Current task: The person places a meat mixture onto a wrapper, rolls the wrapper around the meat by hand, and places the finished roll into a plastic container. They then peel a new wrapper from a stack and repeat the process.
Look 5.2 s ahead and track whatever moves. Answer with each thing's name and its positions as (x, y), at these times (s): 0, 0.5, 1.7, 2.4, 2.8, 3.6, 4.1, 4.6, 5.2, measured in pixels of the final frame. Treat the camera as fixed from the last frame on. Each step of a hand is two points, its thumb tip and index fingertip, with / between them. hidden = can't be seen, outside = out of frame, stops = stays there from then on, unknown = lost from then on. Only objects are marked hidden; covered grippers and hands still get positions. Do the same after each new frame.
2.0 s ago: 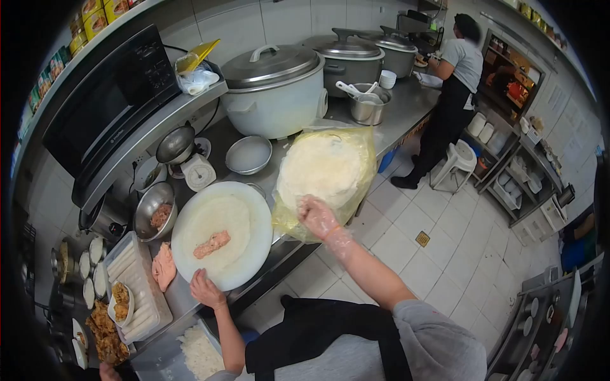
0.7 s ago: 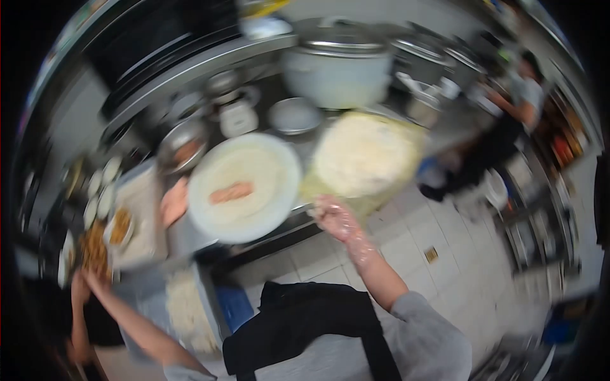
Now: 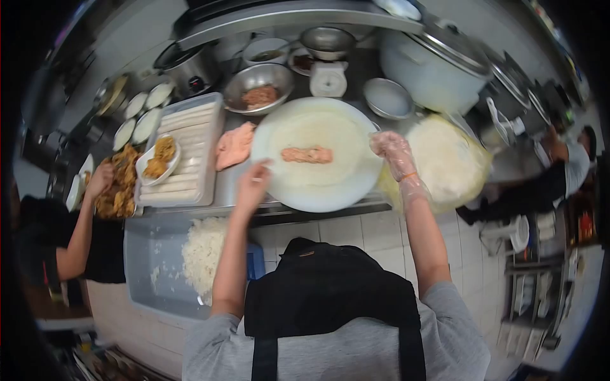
left hand: (269, 176)/(270, 166) (303, 205)/(306, 188) (96, 172)/(104, 175) (296, 189)/(300, 176) (302, 190)/(304, 182) (303, 188)/(306, 182) (304, 189)/(306, 183) (303, 189)/(305, 183) (270, 180)/(264, 169)
right hand: (371, 145)/(368, 140) (309, 163)/(308, 149) (302, 151)/(310, 158) (302, 153)/(309, 152) (308, 159)/(308, 147) (317, 162)/(315, 146) (318, 160)/(318, 149) (323, 157)/(321, 141) (323, 158)/(322, 142)

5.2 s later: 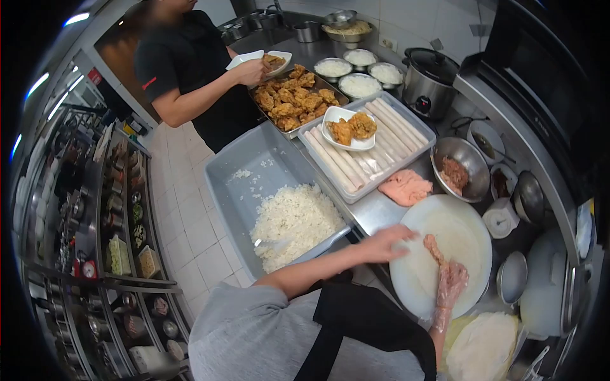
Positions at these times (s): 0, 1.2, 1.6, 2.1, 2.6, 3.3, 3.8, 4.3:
left hand: (407, 252)/(412, 240) (327, 155)/(329, 131) (332, 156)/(328, 131) (358, 179)/(356, 158) (382, 189)/(376, 164) (372, 162)/(364, 141) (395, 139)/(375, 129) (397, 136)/(377, 127)

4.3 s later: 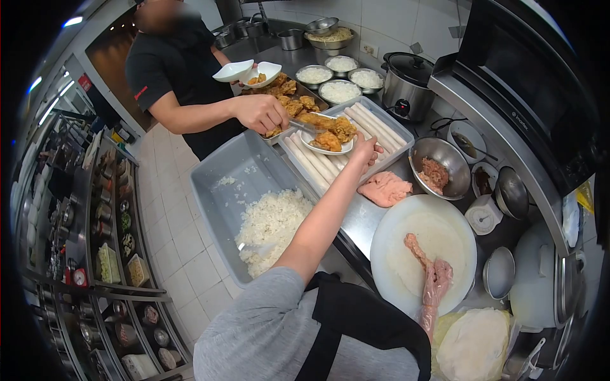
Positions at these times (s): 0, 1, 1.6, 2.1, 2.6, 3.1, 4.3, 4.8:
portion of pink meat filling: (420, 254) (422, 257) (423, 258) (423, 256) (423, 256) (425, 259) (430, 268) (430, 268)
small white dish with fried chicken: (328, 135) (328, 135) (328, 135) (328, 135) (326, 134) (326, 125) outside outside
left hand: (374, 138)/(355, 131) (398, 276)/(405, 271) (398, 273)/(403, 272) (349, 187)/(352, 180) (302, 134)/(285, 120) (301, 127)/(294, 105) outside outside
right hand: (430, 268)/(438, 260) (422, 278)/(438, 262) (428, 277)/(440, 268) (430, 277)/(444, 264) (432, 275)/(444, 265) (433, 274)/(445, 267) outside outside

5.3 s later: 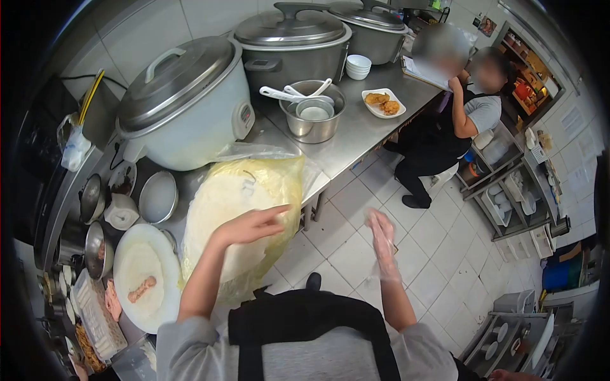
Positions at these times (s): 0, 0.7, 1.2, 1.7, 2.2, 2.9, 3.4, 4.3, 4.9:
left hand: (280, 230)/(289, 206) (153, 327)/(148, 318) (156, 325)/(151, 315) (149, 322)/(140, 312) (150, 325)/(140, 313) (149, 324)/(140, 313) (157, 320)/(151, 309) stops
right hand: (371, 216)/(368, 211) (149, 288)/(143, 278) (150, 288)/(143, 279) (137, 303)/(131, 290) (135, 304)/(129, 295) (136, 303)/(134, 295) (156, 285)/(147, 275) (157, 280)/(148, 271) (154, 279)/(147, 270)

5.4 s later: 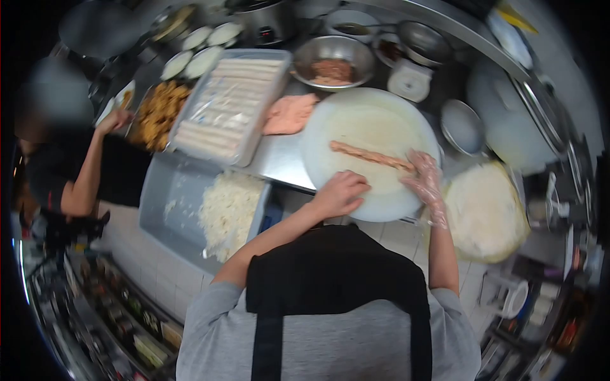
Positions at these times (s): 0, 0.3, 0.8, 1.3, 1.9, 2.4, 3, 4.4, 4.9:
portion of pink meat filling: (371, 155) (372, 156) (359, 153) (353, 151) (378, 158) (368, 155) (361, 152) (373, 156) (362, 153)
left hand: (360, 202)/(368, 189) (360, 200)/(369, 188) (359, 203)/(368, 188) (340, 191)/(345, 175) (336, 188)/(339, 173) (336, 188)/(339, 173) (335, 188)/(339, 173) (337, 193)/(342, 179) (338, 193)/(344, 179)
right hand: (405, 175)/(409, 159) (404, 177)/(409, 159) (358, 157)/(361, 150) (352, 152)/(352, 144) (334, 151)/(335, 141) (399, 150)/(400, 144) (353, 152)/(357, 144) (327, 150)/(330, 140) (393, 169)/(397, 157)

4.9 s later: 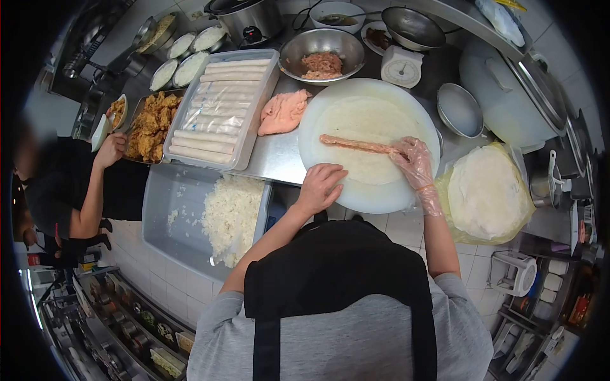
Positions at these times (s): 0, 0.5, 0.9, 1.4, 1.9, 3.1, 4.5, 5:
left hand: (340, 188)/(345, 173) (341, 187)/(346, 173) (342, 186)/(346, 173) (349, 185)/(350, 179) (349, 181)/(347, 178) (343, 168)/(339, 166) (333, 181)/(339, 174) (337, 135)/(337, 122)
right hand: (394, 159)/(397, 146) (403, 157)/(405, 146) (413, 162)/(410, 148) (412, 159)/(412, 148) (413, 165)/(419, 148) (385, 184)/(385, 166) (401, 177)/(404, 173) (403, 135)/(411, 137)

